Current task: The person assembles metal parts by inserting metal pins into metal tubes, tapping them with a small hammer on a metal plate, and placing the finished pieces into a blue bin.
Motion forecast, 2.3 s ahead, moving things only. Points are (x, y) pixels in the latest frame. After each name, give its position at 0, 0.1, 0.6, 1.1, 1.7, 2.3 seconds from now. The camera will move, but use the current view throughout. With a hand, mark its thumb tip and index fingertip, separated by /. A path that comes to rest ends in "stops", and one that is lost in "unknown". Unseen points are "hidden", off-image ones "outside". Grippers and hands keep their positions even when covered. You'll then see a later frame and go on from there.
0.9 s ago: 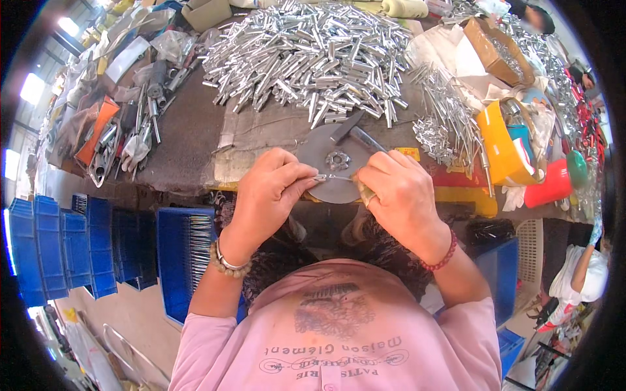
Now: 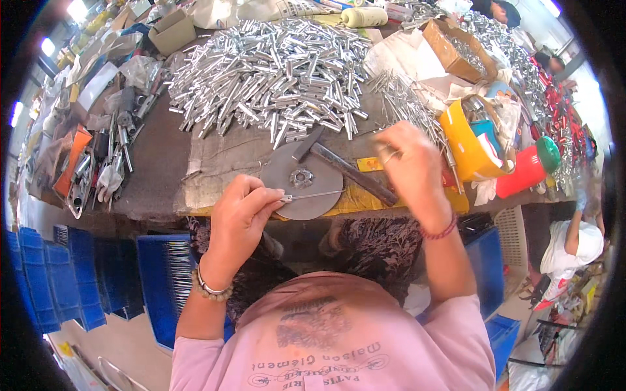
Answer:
small hammer with dark handle: (343, 168) (343, 168) (343, 168) (343, 168) (343, 168) (321, 195)
right hand: (379, 145)/(378, 142) (397, 135)/(395, 132) (379, 124)/(380, 118) (291, 188)/(285, 177) (296, 203)/(282, 189) (349, 202)/(338, 179)

